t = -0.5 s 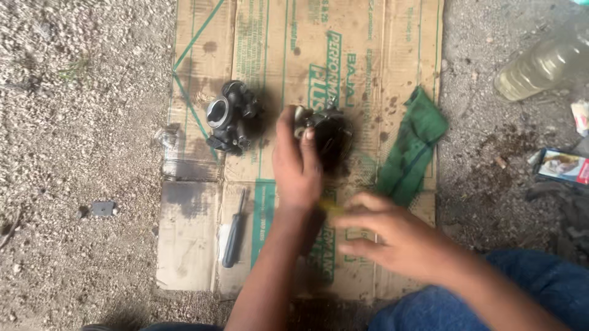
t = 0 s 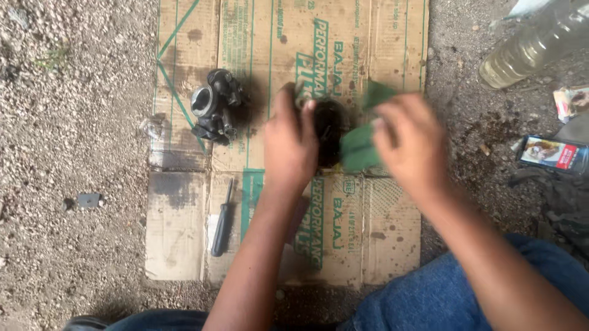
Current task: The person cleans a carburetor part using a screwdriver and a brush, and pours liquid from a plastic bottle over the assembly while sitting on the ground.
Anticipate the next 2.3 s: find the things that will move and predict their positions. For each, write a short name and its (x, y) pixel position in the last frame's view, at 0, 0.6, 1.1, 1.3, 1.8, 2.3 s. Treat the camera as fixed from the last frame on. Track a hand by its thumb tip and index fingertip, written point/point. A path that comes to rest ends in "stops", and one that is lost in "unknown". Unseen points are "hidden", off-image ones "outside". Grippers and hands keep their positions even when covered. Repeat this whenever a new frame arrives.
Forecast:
green cloth rag: (370, 136) (371, 139) (362, 110) (363, 111) (471, 83) (343, 114)
dark round carburetor part: (323, 127) (327, 137) (344, 139) (344, 134) (328, 124) (321, 128)
left hand: (308, 104)/(295, 85) (320, 105)/(305, 93) (348, 117)/(330, 98) (344, 114)/(323, 87) (319, 102)/(298, 77) (321, 104)/(299, 81)
right hand: (377, 120)/(381, 114) (391, 124)/(389, 116) (357, 138)/(358, 123) (363, 135)/(364, 123) (463, 85)/(480, 92) (350, 159)/(335, 145)

